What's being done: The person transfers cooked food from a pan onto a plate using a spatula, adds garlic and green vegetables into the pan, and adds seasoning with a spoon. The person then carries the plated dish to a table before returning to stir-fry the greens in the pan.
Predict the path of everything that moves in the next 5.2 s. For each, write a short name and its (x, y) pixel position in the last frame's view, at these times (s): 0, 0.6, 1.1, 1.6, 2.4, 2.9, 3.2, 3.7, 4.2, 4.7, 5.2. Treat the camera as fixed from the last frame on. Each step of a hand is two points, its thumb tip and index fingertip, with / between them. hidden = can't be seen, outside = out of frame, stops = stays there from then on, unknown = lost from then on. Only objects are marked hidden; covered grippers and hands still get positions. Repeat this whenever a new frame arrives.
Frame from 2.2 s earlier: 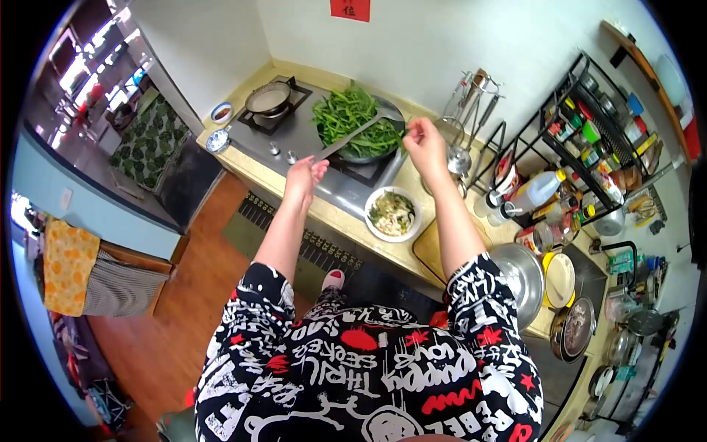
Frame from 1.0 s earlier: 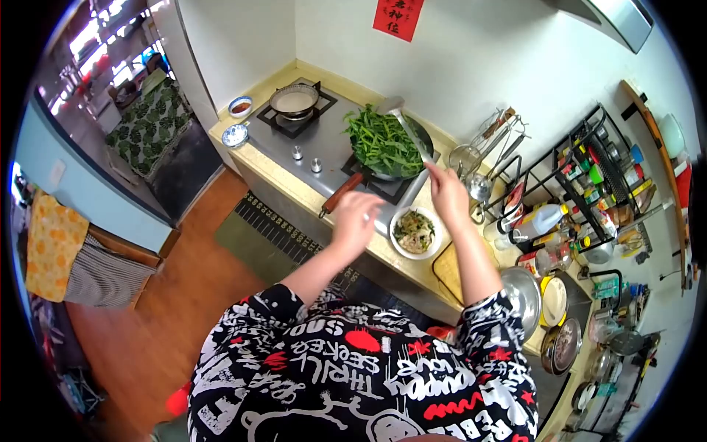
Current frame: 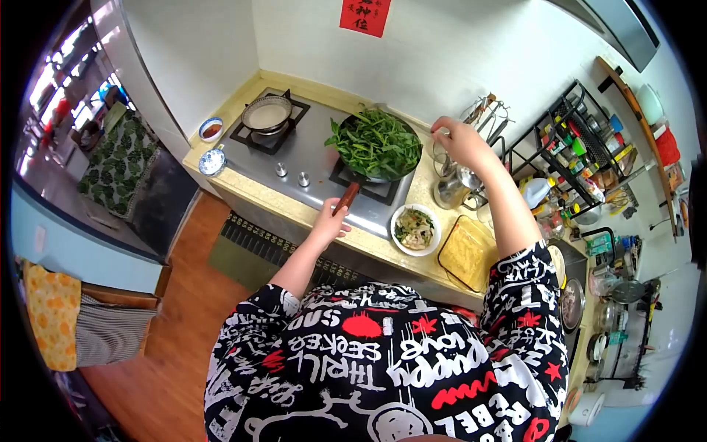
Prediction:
metal spatula: (411, 125) (402, 135) (395, 152) (388, 156) (417, 162) (417, 170) (426, 162) (410, 163) (408, 160) (406, 169) (417, 184)
left hand: (345, 207)/(341, 203) (351, 209)/(346, 203) (351, 209)/(347, 203) (352, 211)/(347, 204) (355, 211)/(351, 205) (357, 211)/(352, 207) stops
right hand: (436, 135)/(434, 131) (418, 150)/(418, 149) (426, 168)/(425, 164) (412, 167)/(410, 166) (436, 177)/(436, 175) (435, 183)/(437, 183) (448, 176)/(450, 172) (429, 191)/(427, 185) (422, 180)/(420, 174) (425, 194)/(424, 192) (429, 205)/(441, 191)

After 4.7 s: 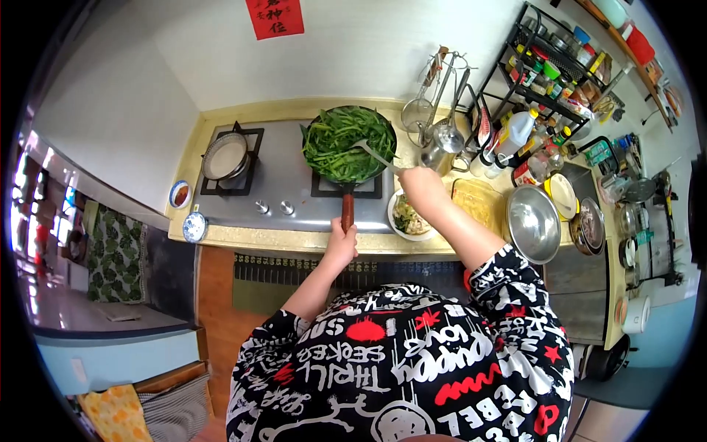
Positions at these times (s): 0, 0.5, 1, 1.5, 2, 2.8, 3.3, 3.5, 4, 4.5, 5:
metal spatula: (382, 160) (399, 172) (399, 177) stops
glass seasoning jar with black rim: (496, 167) (496, 167) (496, 167) (497, 165) (518, 170) (431, 226) (376, 213) (354, 202) (329, 167) (296, 169) (299, 172)
small white spoon: hidden (509, 158) (509, 158) (519, 162) (531, 166) (471, 227) (397, 209) (380, 191) (353, 142) (360, 104) (354, 80)
left hand: (355, 226)/(348, 222) (354, 224)/(346, 220) (381, 209)/(357, 197) (470, 221)/(468, 210) (508, 215)/(504, 195) (447, 238)/(440, 215) (379, 230)/(372, 199) (361, 217)/(346, 189) (340, 180)/(314, 157) (310, 180)/(282, 161) (313, 183)/(285, 163)
right hand: (411, 184)/(409, 182) (420, 194)/(426, 173) (470, 187)/(473, 176) (508, 163)/(509, 145) (529, 175)/(530, 158) (471, 227)/(477, 217) (403, 199)/(409, 197) (395, 175)/(400, 174) (378, 128)/(382, 129) (387, 92)/(392, 94) (375, 70)/(380, 73)

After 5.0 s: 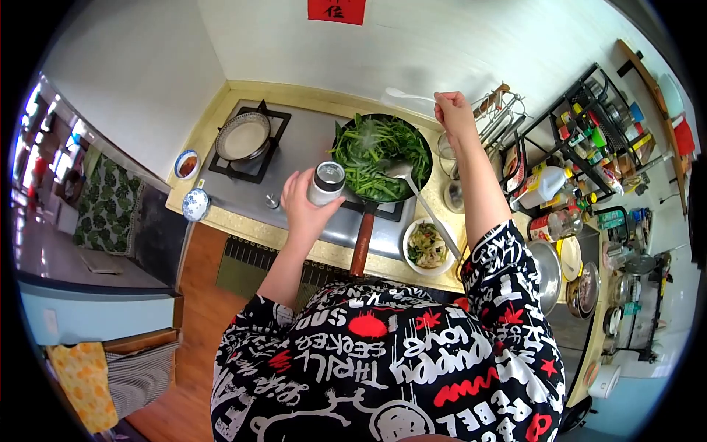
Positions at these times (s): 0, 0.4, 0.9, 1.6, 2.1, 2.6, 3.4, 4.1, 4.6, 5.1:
white bowl of cooked food: (429, 246) (429, 246) (429, 246) (429, 246) (429, 246) (429, 246) (425, 257) (422, 400) outside outside
glass seasoning jar with black rim: (326, 183) (341, 186) (433, 195) (556, 223) (526, 216) (521, 214) (521, 214) hidden hidden hidden
small white spoon: (410, 96) (428, 97) (457, 183) (554, 220) (530, 213) (531, 213) (531, 213) hidden hidden hidden
left hand: (339, 200)/(313, 171) (350, 204)/(326, 173) (427, 212)/(412, 175) (537, 232)/(537, 206) (516, 281)/(517, 271) (388, 242)/(386, 238) (398, 243)/(400, 240) (407, 378)/(410, 373) outside outside
right hand: (435, 93)/(439, 97) (452, 98)/(455, 102) (479, 172)/(481, 169) (542, 236)/(553, 200) (514, 221)/(523, 207) (539, 240)/(541, 233) (442, 277)/(447, 265) (417, 423)/(428, 415) outside outside

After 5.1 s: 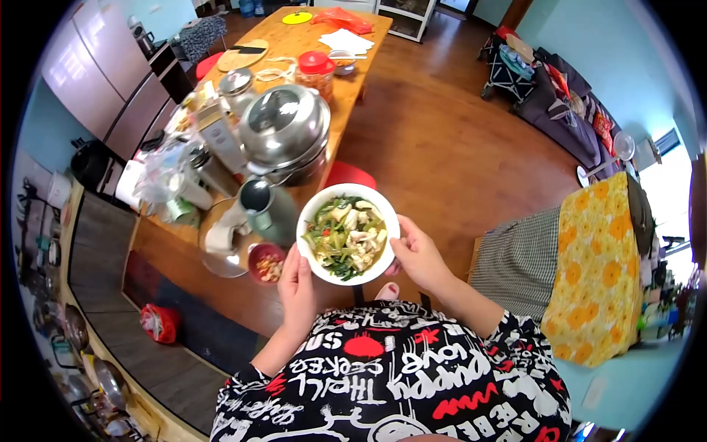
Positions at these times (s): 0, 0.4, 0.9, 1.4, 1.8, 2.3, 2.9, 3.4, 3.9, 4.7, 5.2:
white bowl of cooked food: (348, 234) (446, 124) (422, 32) (351, 24) (314, 44) (307, 46) (307, 47) (307, 47) (307, 47) (307, 47) hidden
long clear plastic strip: (275, 72) (275, 72) (275, 72) (275, 72) (275, 72) (275, 72) (286, 74) (283, 47) (270, 51) hidden hidden
left hand: (303, 259)/(305, 243) (431, 117)/(419, 114) (416, 20)/(404, 24) (339, 24)/(339, 34) (298, 42)/(306, 50) (293, 46)/(295, 57) (338, 47)/(329, 51) (298, 51)/(283, 55) (262, 57)/(257, 58) (390, 149)/(382, 161) (393, 404)/(370, 400)
right hand: (390, 239)/(385, 219) (474, 132)/(467, 124) (443, 35)/(437, 34) (365, 15)/(359, 16) (326, 36)/(320, 37) (318, 35)/(315, 37) (299, 73)/(296, 73) (269, 30)/(270, 34) (273, 22)/(274, 24) (350, 146)/(358, 173) (453, 409)/(442, 420)

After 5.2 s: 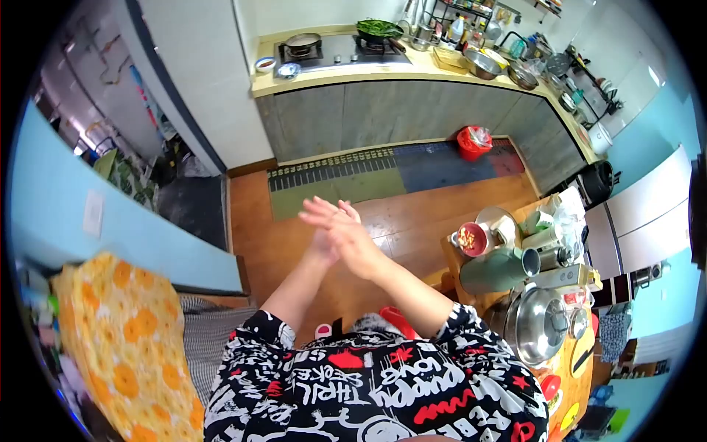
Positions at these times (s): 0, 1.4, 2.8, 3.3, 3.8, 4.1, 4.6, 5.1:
metal spatula: (392, 41) (409, 27) (395, 23) (403, 23) (401, 21) (400, 12) (409, 24) (404, 22)
left hand: (332, 208)/(351, 202) (401, 41)/(401, 48) (399, 41)/(397, 45) stops
right hand: (327, 239)/(307, 214) (424, 26)/(423, 25) (411, 20)/(410, 21) (415, 21)/(414, 23) (415, 16)/(414, 18) (416, 5)/(414, 6) (426, 21)/(419, 19) (415, 22)/(414, 23)

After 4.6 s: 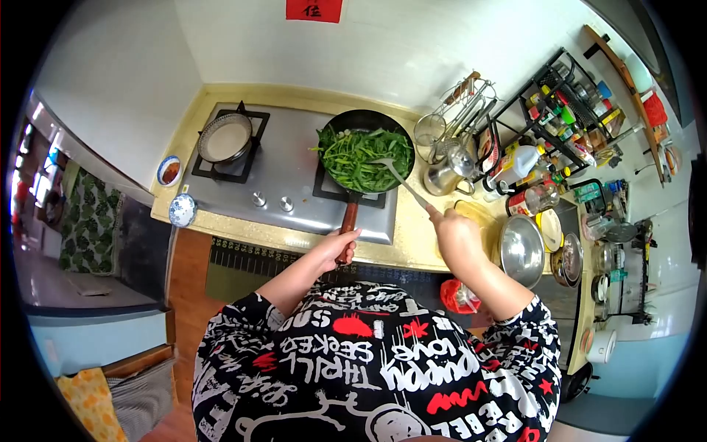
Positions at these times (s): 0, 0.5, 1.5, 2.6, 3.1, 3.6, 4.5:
metal spatula: (411, 190) (400, 182) (378, 134) (424, 150) (418, 186) (417, 170) (414, 206)
right hand: (441, 221)/(431, 204) (418, 208)/(417, 204) (409, 152)/(398, 142) (449, 172)/(446, 163) (456, 208)/(446, 197) (440, 188)/(437, 180) (444, 236)/(432, 218)

